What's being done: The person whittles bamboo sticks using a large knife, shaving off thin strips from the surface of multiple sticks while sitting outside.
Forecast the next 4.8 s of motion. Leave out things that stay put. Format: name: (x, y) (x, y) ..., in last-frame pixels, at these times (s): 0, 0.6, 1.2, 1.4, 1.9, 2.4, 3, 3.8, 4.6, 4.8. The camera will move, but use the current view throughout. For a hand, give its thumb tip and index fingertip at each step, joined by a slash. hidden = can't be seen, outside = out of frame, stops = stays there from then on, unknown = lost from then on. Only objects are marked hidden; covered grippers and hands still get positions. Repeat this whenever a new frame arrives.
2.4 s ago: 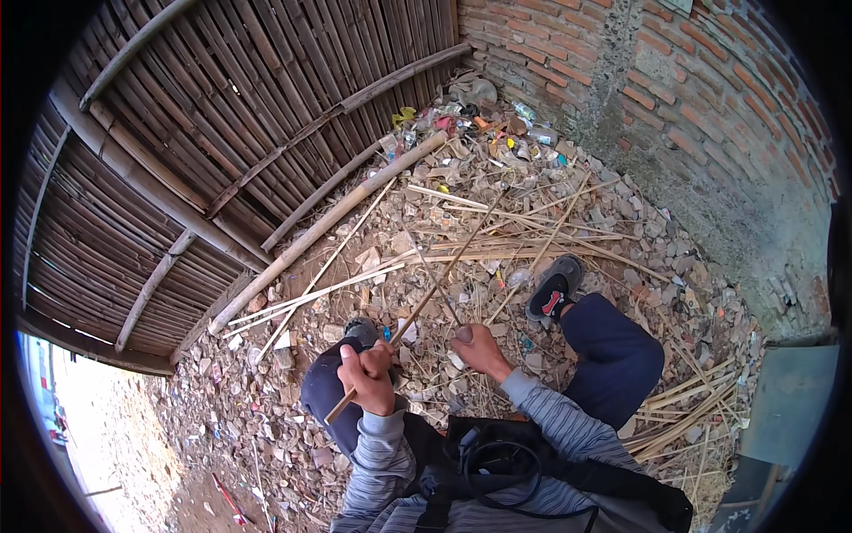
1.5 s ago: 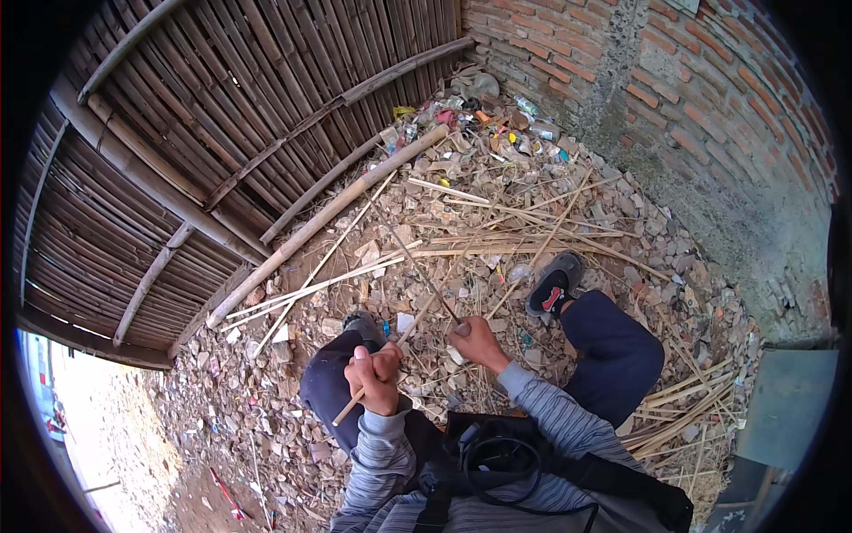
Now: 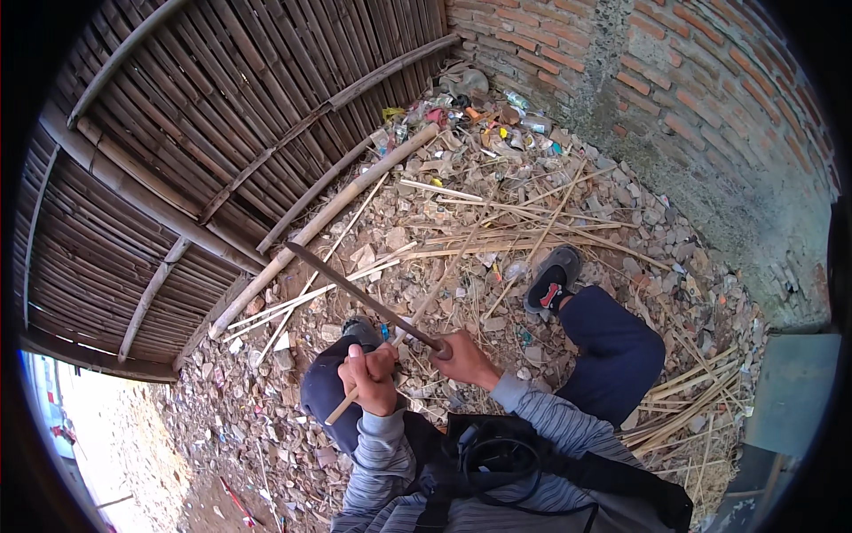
large machete knife: (369, 301) (464, 267) (496, 225) (481, 168) (395, 138) (382, 229) (368, 215) (449, 114) (393, 180) (392, 218)
long flat bamboo strip: (429, 298) (432, 304) (488, 284) (501, 232) (493, 107) (443, 129) (424, 125) (445, 117) (448, 139) (439, 149)
left hand: (348, 350)/(368, 382) (379, 364)/(393, 390) (412, 389)/(418, 352) (420, 359)/(421, 339) (446, 270)/(451, 296) (466, 267)/(440, 283) (446, 272)/(420, 281) (417, 260)/(417, 280) (430, 264)/(424, 285) (430, 265)/(423, 283)
right hand: (433, 349)/(440, 345) (465, 319)/(467, 331) (475, 295)/(473, 307) (474, 265)/(484, 282) (472, 223)/(489, 216) (466, 246)/(471, 230) (449, 236)/(454, 233) (446, 195)/(443, 199) (464, 228)/(480, 226) (474, 234)/(483, 230)

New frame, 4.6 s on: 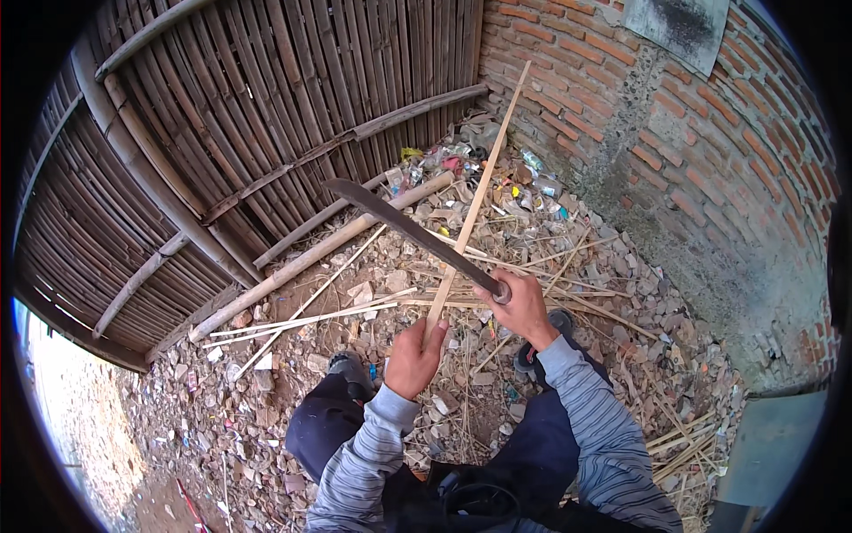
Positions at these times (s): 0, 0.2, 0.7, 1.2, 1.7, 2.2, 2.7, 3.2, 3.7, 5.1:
large machete knife: (415, 233) (406, 270) (491, 216) (510, 235) (507, 231) (506, 236) (497, 197) (515, 205) (488, 212) (577, 193)
long flat bamboo strip: (477, 203) (466, 211) (484, 236) (495, 234) (408, 274) (444, 245) (491, 218) (344, 202) (331, 334) (474, 301)
left hand: (442, 323)/(432, 341) (441, 323)/(430, 339) (459, 333)/(450, 344) (460, 334)/(453, 335) (412, 346)/(415, 356) (433, 340)/(436, 355) (455, 312)/(449, 346) (411, 300)/(425, 314) (385, 303)/(386, 307) (447, 365)/(443, 373)
right hand: (478, 291)/(493, 291) (485, 297)/(493, 294) (500, 274)/(503, 282) (504, 275)/(491, 286) (504, 279)/(495, 292) (505, 280)/(497, 297) (496, 287)/(492, 292) (493, 285)/(484, 285) (485, 304)/(475, 306) (550, 255)/(539, 268)

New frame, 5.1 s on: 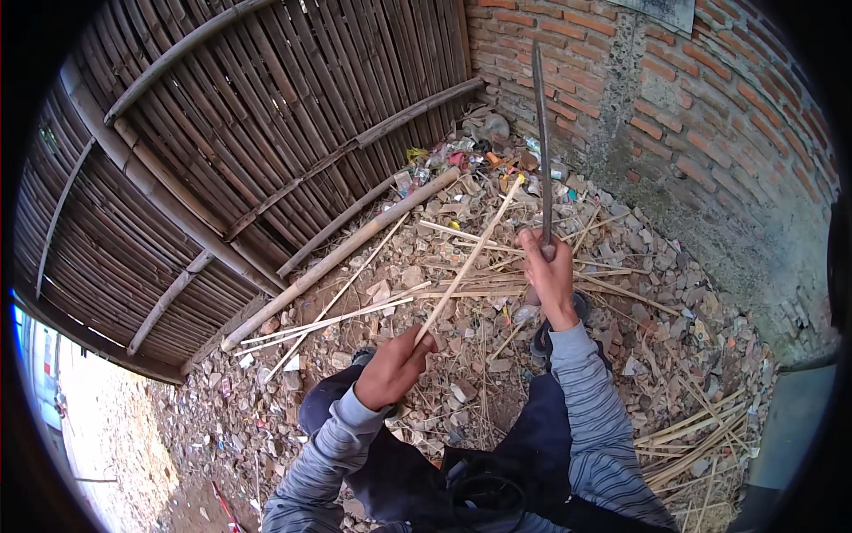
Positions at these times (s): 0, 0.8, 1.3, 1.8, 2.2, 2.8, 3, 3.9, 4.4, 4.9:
large machete knife: (546, 167) (372, 272) (369, 276) (388, 243) (408, 217) (451, 178) (407, 229) (425, 200) (403, 238) (465, 170)
long flat bamboo strip: (455, 282) (434, 272) (424, 272) (430, 271) (433, 270) (434, 269) (436, 269) (427, 276) (428, 267) (445, 277)
left hand: (432, 344)/(433, 352) (419, 328)/(413, 331) (411, 330)/(405, 335) (417, 330)/(412, 336) (420, 332)/(413, 336) (419, 330)/(416, 338) (421, 321)/(421, 341) (417, 329)/(413, 345) (413, 317)/(416, 332) (424, 333)/(421, 345)
right hand: (526, 231)/(520, 246) (437, 304)/(457, 294) (436, 300)/(460, 286) (452, 281)/(470, 269) (459, 271)/(476, 261) (488, 235)/(499, 241) (468, 271)/(484, 258) (471, 254)/(484, 251) (462, 279)/(479, 268) (497, 229)/(509, 230)

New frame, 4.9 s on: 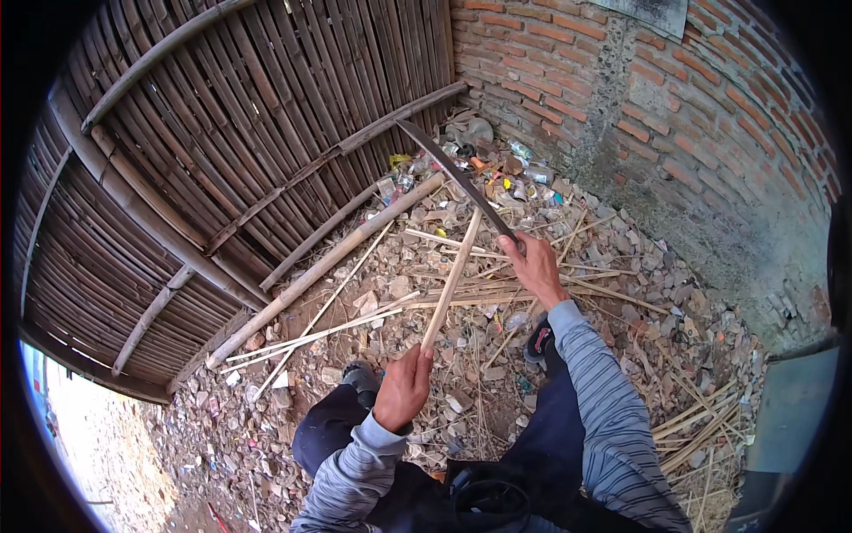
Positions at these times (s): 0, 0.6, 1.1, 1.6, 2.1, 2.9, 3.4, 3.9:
large machete knife: (461, 180) (381, 283) (391, 257) (416, 224) (381, 281) (390, 264) (419, 217) (462, 170)
long flat bamboo strip: (446, 293) (431, 278) (420, 287) (424, 282) (429, 282) (430, 287) (439, 282) (444, 288)
left hand: (427, 353)/(424, 364) (416, 336)/(424, 342) (413, 346)/(402, 346) (417, 339)/(415, 343) (418, 333)/(417, 338) (420, 335)/(419, 340) (425, 341)/(424, 344) (429, 348)/(428, 354)
right hand: (496, 242)/(506, 241) (453, 313)/(469, 285) (451, 300)/(468, 291) (472, 275)/(484, 273) (454, 312)/(470, 295) (456, 302)/(471, 288) (473, 273)/(487, 265) (495, 240)/(504, 243)

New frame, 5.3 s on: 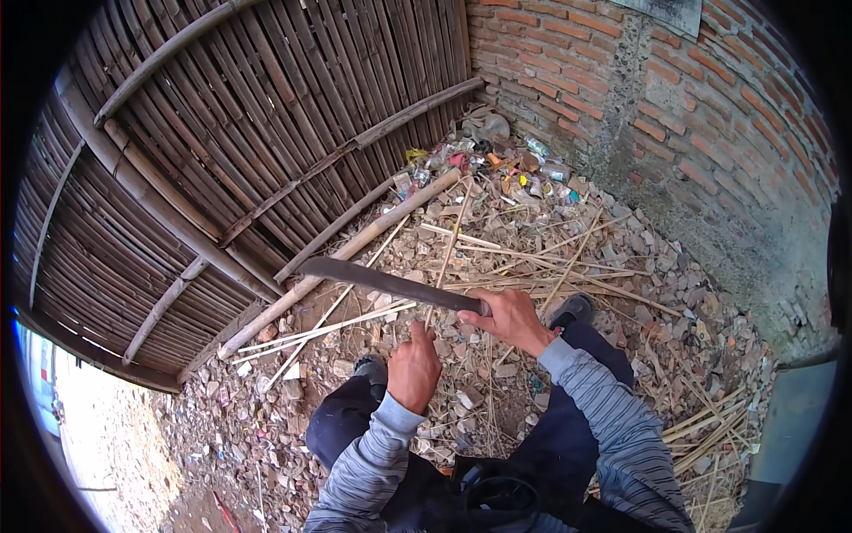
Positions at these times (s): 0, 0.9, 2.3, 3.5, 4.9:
large machete knife: (394, 285) (431, 229) (371, 317) (394, 279) (439, 216)
long flat bamboo strip: (441, 276) (446, 275) (424, 269) (437, 268) (448, 284)
right hand: (462, 315)/(479, 301) (490, 292)/(492, 286) (472, 314)/(473, 307) (472, 312)/(473, 309) (492, 280)/(500, 276)

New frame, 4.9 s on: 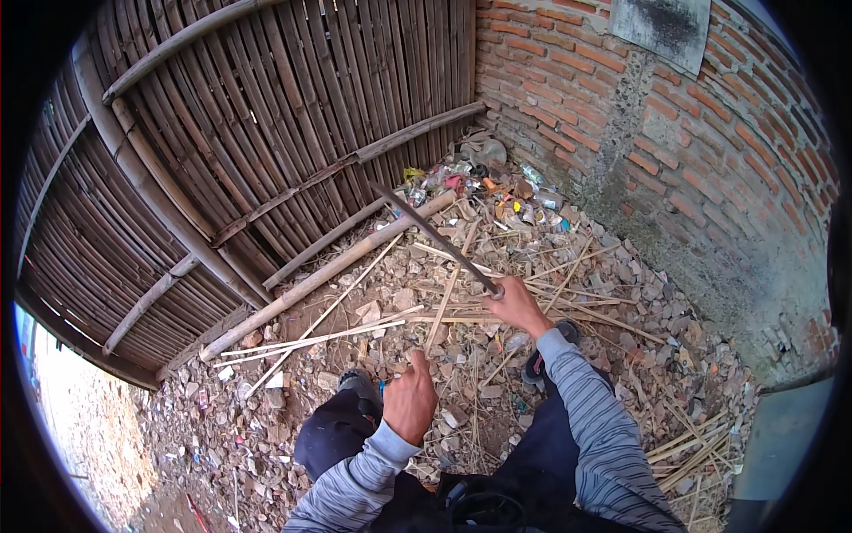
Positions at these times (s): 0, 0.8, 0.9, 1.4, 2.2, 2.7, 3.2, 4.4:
large machete knife: (435, 237) (437, 236) (436, 240) (465, 217) (514, 211) (529, 226) (560, 219) (412, 291)
long flat bamboo strip: (443, 304) (444, 298) (445, 297) (457, 303) (472, 311) (473, 312) (488, 322) (442, 300)
left hand: (427, 368)/(417, 365) (432, 351)/(424, 354) (431, 351)/(423, 354) (440, 360)/(431, 364) (447, 361)/(454, 381) (450, 356)/(463, 381) (465, 361)/(461, 395) (429, 360)/(419, 366)
right hand: (483, 303)/(491, 299) (486, 302)/(490, 295) (483, 308)/(487, 300) (498, 291)/(507, 292) (518, 290)/(527, 296) (513, 293)/(506, 295) (520, 294)/(514, 290) (487, 342)/(484, 330)

